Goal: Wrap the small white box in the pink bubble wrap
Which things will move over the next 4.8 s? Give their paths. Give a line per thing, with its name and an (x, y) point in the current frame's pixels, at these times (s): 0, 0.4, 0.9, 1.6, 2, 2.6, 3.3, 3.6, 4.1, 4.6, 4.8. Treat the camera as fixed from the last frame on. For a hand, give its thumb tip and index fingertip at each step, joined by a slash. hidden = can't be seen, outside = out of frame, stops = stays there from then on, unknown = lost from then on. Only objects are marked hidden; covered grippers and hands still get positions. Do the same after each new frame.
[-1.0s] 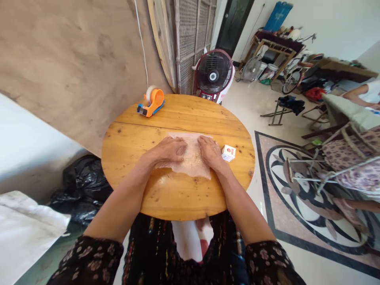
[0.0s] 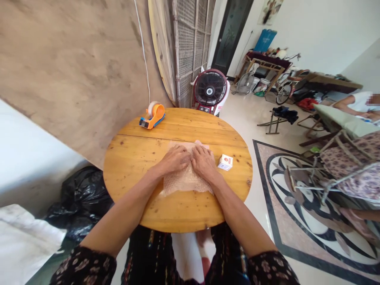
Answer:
small white box: (226, 162) (226, 162) (226, 162) (226, 162) (226, 162) (226, 162) (226, 162) (226, 162) (227, 160) (229, 158) (202, 161)
left hand: (186, 163)/(189, 160) (184, 165)/(187, 152) (184, 165)/(191, 158) (183, 160)/(183, 154) (182, 159)/(188, 153) (183, 163)/(185, 160) (185, 173)/(187, 155) stops
right hand: (192, 158)/(192, 150) (192, 158)/(193, 153) (192, 158)/(192, 150) (192, 157)/(193, 150) (193, 157)/(192, 150) (193, 157)/(194, 148) (196, 155)/(195, 148) (198, 155)/(195, 147) (216, 159)/(213, 151) (225, 159)/(227, 152) (204, 169)/(204, 155)

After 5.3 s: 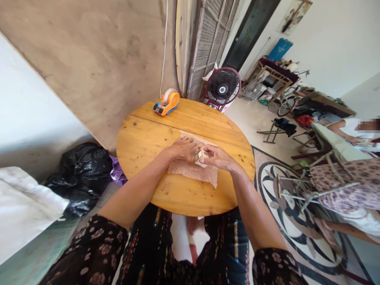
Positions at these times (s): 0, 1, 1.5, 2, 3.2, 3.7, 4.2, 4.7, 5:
pink bubble wrap sheet: (195, 161) (196, 159) (196, 160) (197, 160) (199, 151) (202, 150) (201, 150) (202, 153) (202, 153)
right hand: (200, 161)/(199, 155) (199, 158)/(198, 145) (200, 160)/(199, 143) (205, 173)/(204, 155) (209, 157)/(205, 158) (209, 150)/(209, 154) (206, 149)/(204, 152) (207, 154)/(209, 155) (208, 154)/(210, 155)

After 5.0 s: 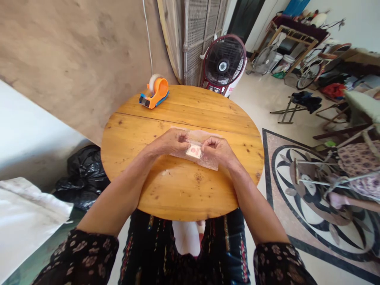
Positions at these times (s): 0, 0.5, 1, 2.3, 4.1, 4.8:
left hand: (188, 146)/(187, 147) (188, 147)/(191, 146) (187, 146)/(190, 147) (187, 146)/(189, 146) (185, 152)/(177, 152) (187, 149)/(184, 148)
right hand: (201, 150)/(205, 149) (201, 147)/(205, 149) (202, 146)/(203, 148) (197, 150)/(194, 150) stops

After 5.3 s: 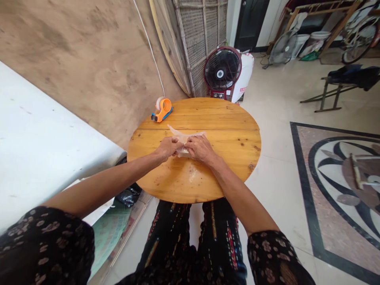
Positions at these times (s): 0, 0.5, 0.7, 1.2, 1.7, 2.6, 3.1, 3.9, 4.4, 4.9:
pink bubble wrap sheet: (185, 143) (185, 143) (185, 143) (187, 143) (187, 144) (191, 149) (192, 149) stops
left hand: (183, 145)/(179, 146) (183, 146)/(183, 147) (185, 146)/(184, 147) (181, 151)/(185, 152) (183, 151)/(189, 148) (184, 152)/(188, 152) (184, 152)/(191, 150) stops
right hand: (187, 147)/(185, 149) (187, 147)/(184, 143) (188, 147)/(184, 141) (190, 148)/(185, 140) (190, 147)/(185, 139) (200, 147)/(202, 144) (201, 153)/(207, 152) (199, 150)/(200, 149) (201, 148)/(201, 148) (201, 148)/(202, 146)

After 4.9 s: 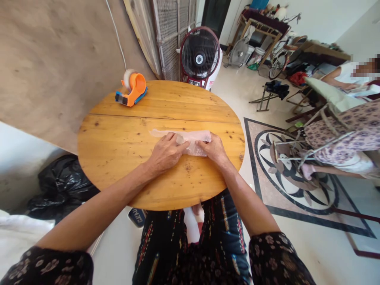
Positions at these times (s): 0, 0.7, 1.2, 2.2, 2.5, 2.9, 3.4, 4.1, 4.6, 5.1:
pink bubble wrap sheet: (190, 142) (190, 141) (187, 140) (184, 138) (183, 138) (185, 141) (187, 141) (188, 142) (188, 142) (184, 142)
left hand: (181, 148)/(189, 143) (182, 148)/(188, 144) (178, 146)/(188, 131) (176, 146)/(186, 129) (177, 146)/(186, 129) (179, 145)/(183, 145) (177, 146)/(185, 146) (178, 148)/(190, 145) (177, 148)/(188, 146) (177, 146)/(188, 133)
right hand: (198, 141)/(197, 140) (193, 136)/(195, 135) (188, 133)/(190, 133) (190, 142)/(191, 128) (186, 147)/(184, 130) (192, 147)/(193, 137) (201, 154)/(191, 138) (200, 147)/(192, 144) (195, 143)/(189, 144) (188, 142)/(182, 137)

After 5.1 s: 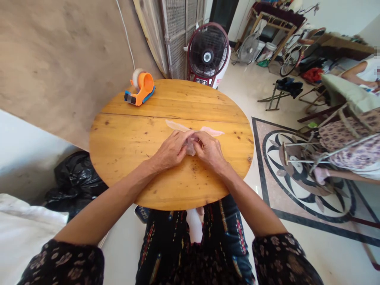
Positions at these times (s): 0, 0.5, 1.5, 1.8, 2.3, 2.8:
pink bubble wrap sheet: (191, 142) (191, 141) (191, 140) (190, 140) (191, 140) (189, 130)
left hand: (185, 147)/(195, 133) (185, 146)/(194, 131) (187, 145)/(187, 146) (182, 142)/(185, 140) (183, 126)/(185, 125) (184, 115)/(183, 117)
right hand: (195, 142)/(189, 138) (192, 148)/(188, 135) stops

